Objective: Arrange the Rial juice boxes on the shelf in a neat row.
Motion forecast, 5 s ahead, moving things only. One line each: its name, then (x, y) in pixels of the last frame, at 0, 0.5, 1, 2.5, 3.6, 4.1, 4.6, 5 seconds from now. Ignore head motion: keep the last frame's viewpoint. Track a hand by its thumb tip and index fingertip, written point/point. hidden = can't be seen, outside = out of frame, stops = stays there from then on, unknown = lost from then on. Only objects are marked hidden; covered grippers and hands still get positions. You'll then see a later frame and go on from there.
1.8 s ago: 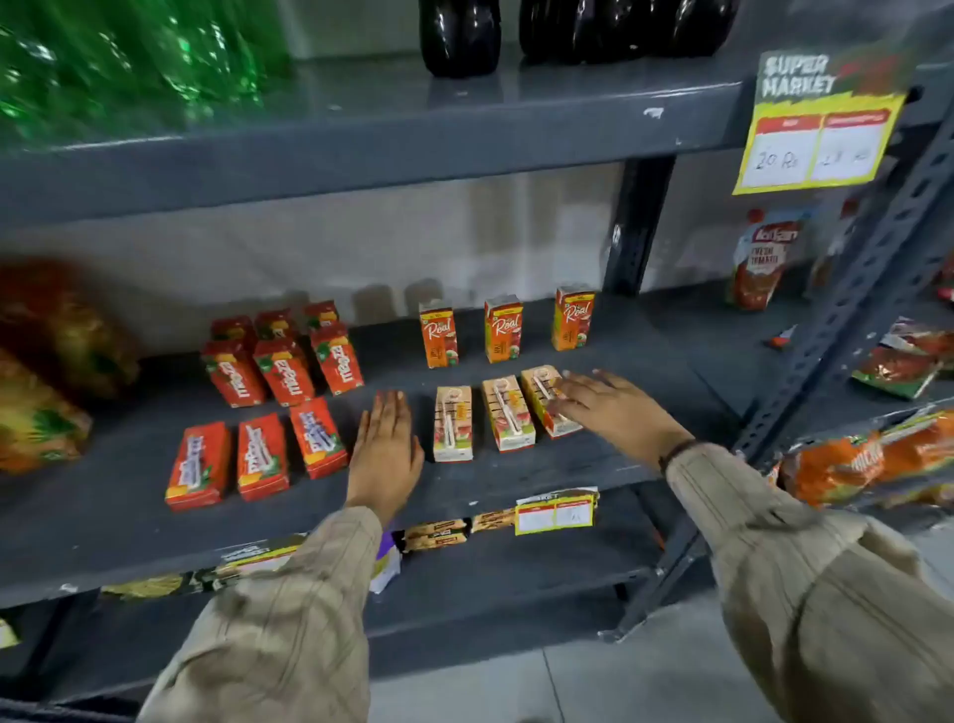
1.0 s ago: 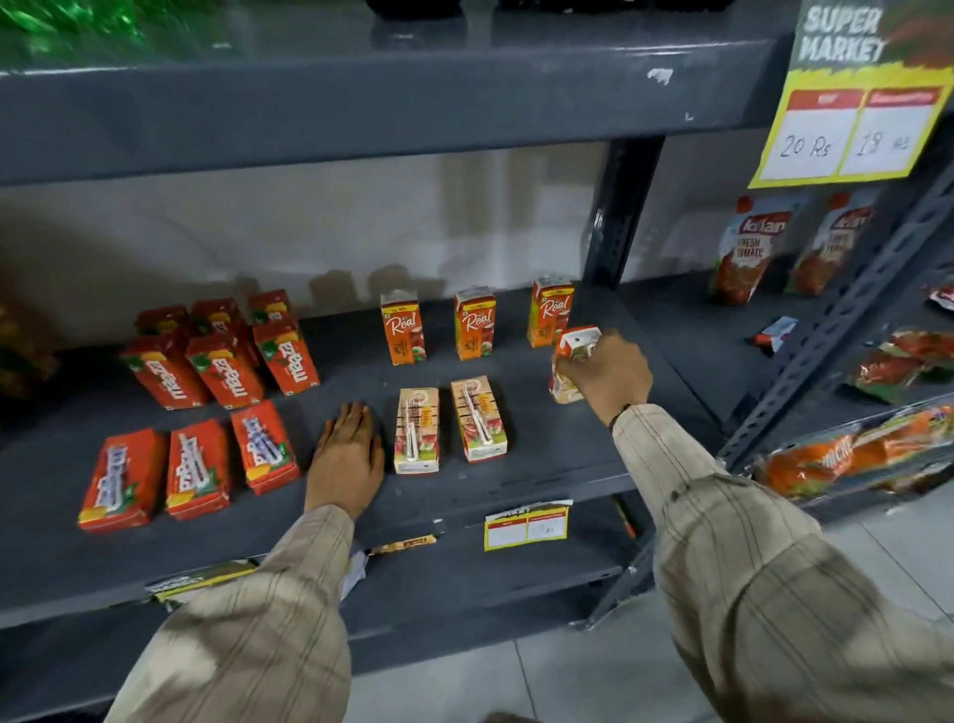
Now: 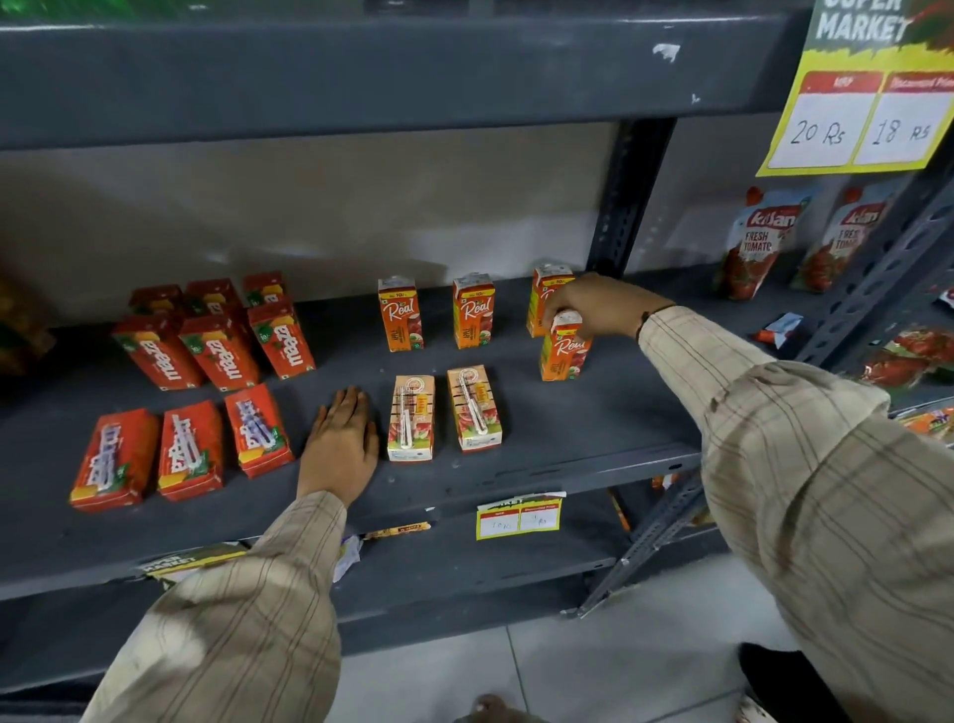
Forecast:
small orange Real juice box: (474, 407) (474, 407) (462, 383) (492, 361) stops
small orange Real juice box: (411, 417) (411, 417) (411, 417) (411, 417) (415, 373) (418, 383) (416, 370) (414, 362)
left hand: (367, 426)/(359, 394) (368, 424)/(360, 392) (367, 425)/(360, 392) (368, 422)/(361, 390) (366, 423)/(358, 393) (363, 426)/(357, 393) (364, 427)/(357, 391) (328, 416)/(329, 372)
right hand: (579, 337)/(544, 327) (495, 371)/(453, 367) (484, 393)/(452, 354) (506, 344)/(468, 337) (395, 371)/(413, 326) (381, 343)/(418, 328) (425, 347)/(387, 338) (395, 303)/(380, 271)

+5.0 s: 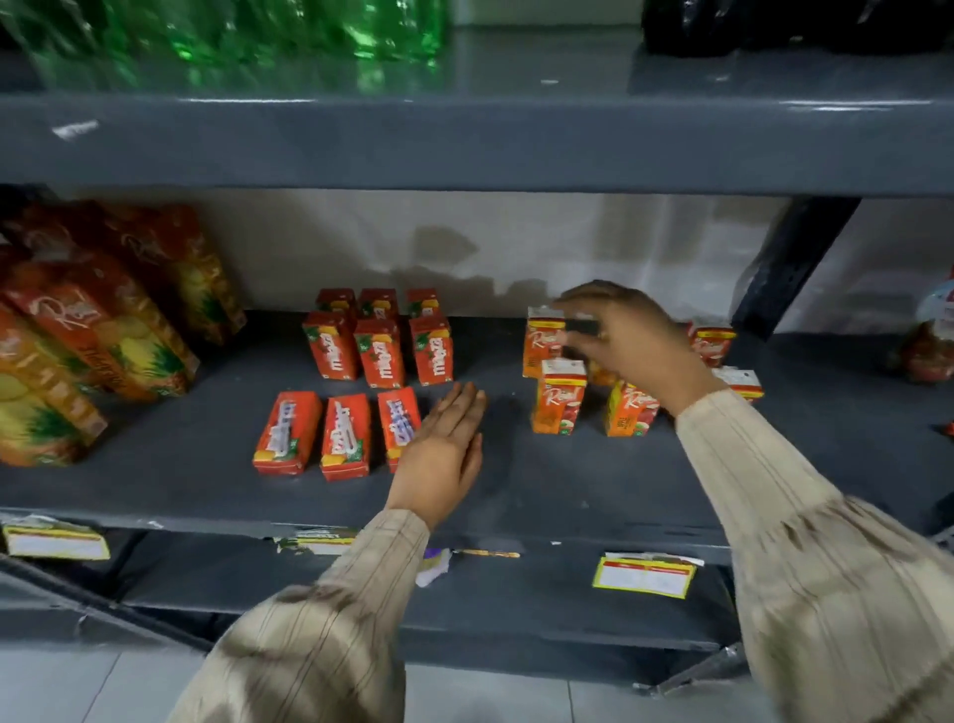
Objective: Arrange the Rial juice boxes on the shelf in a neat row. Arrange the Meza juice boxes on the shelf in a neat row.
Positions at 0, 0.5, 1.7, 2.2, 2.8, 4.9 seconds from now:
small red Maaza juice box: (400, 425) (392, 421) (367, 414) (363, 403) (293, 394) (293, 394)
small red Maaza juice box: (346, 435) (346, 435) (346, 435) (346, 435) (310, 430) (26, 415)
left hand: (477, 432)/(482, 390) (232, 414)/(238, 380) (260, 428)/(264, 403) stops
right hand: (563, 336)/(551, 303) (449, 498)/(399, 473) (363, 361)/(414, 396) (415, 390)/(385, 369) (340, 452)/(315, 444) (281, 394)/(257, 378)

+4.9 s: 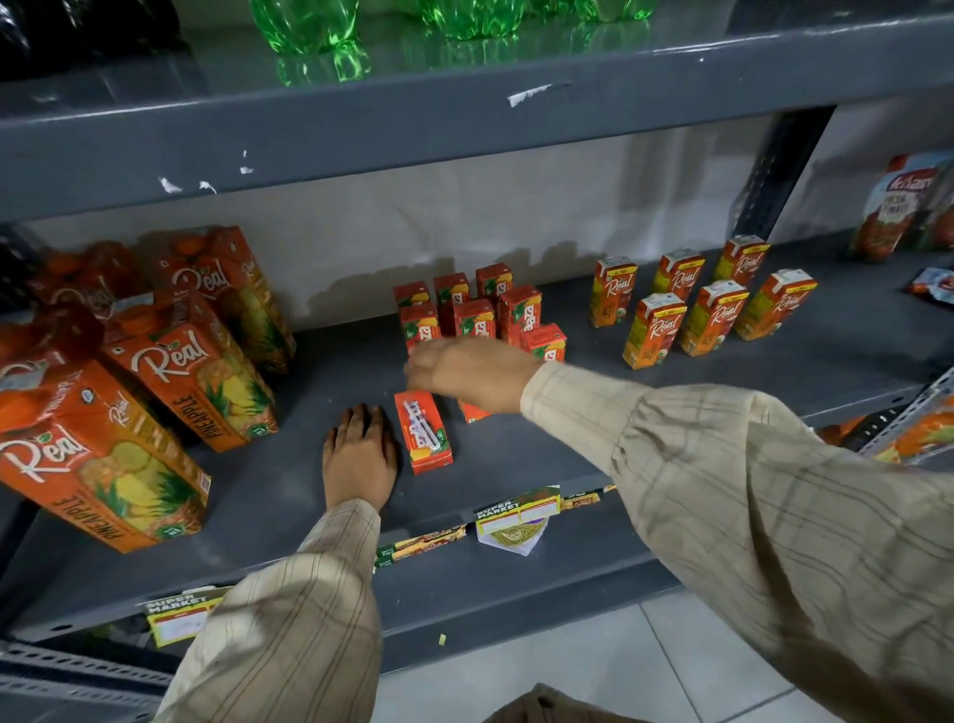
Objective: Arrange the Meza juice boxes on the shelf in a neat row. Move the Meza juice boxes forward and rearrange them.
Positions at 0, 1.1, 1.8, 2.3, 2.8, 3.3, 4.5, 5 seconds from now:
small red Maaza juice box: (546, 346) (546, 346) (546, 346) (546, 346) (546, 346) (523, 366) (551, 418) (550, 427)
small red Maaza juice box: (475, 402) (475, 402) (475, 402) (475, 402) (475, 402) (490, 370) (506, 430) (504, 435)
small red Maaza juice box: (423, 429) (408, 407) (423, 393) (430, 392) (429, 391) (437, 388) (456, 438) (462, 446)
left hand: (383, 438)/(373, 414) (384, 438)/(373, 415) (382, 436)/(373, 413) (384, 437)/(374, 413) (405, 434)/(369, 394) (463, 415)/(438, 381) (494, 474)/(464, 423) (497, 428)/(429, 344)
right hand: (446, 381)/(409, 375) (372, 388)/(419, 364) (418, 366)/(402, 345) (436, 373)/(402, 341) (538, 348)/(562, 310) (507, 399)/(525, 355) (523, 461)/(521, 423) (540, 440)/(543, 369)

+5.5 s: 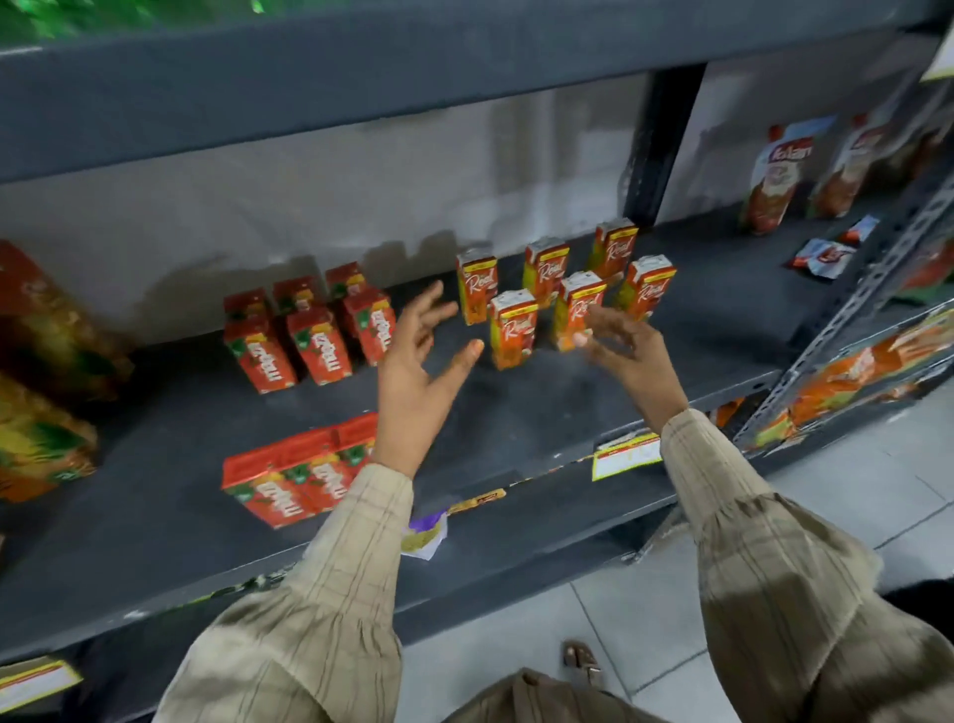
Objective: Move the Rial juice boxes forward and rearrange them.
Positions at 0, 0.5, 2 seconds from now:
small orange Real juice box: (644, 288) (648, 292) (634, 330)
small orange Real juice box: (577, 310) (577, 310) (593, 347)
small orange Real juice box: (513, 329) (513, 327) (553, 351)
left hand: (482, 347)/(445, 288) (537, 353)/(477, 308) (593, 376)/(549, 337)
right hand: (574, 343)/(582, 316) (632, 323)/(657, 265) (614, 370)/(604, 334)

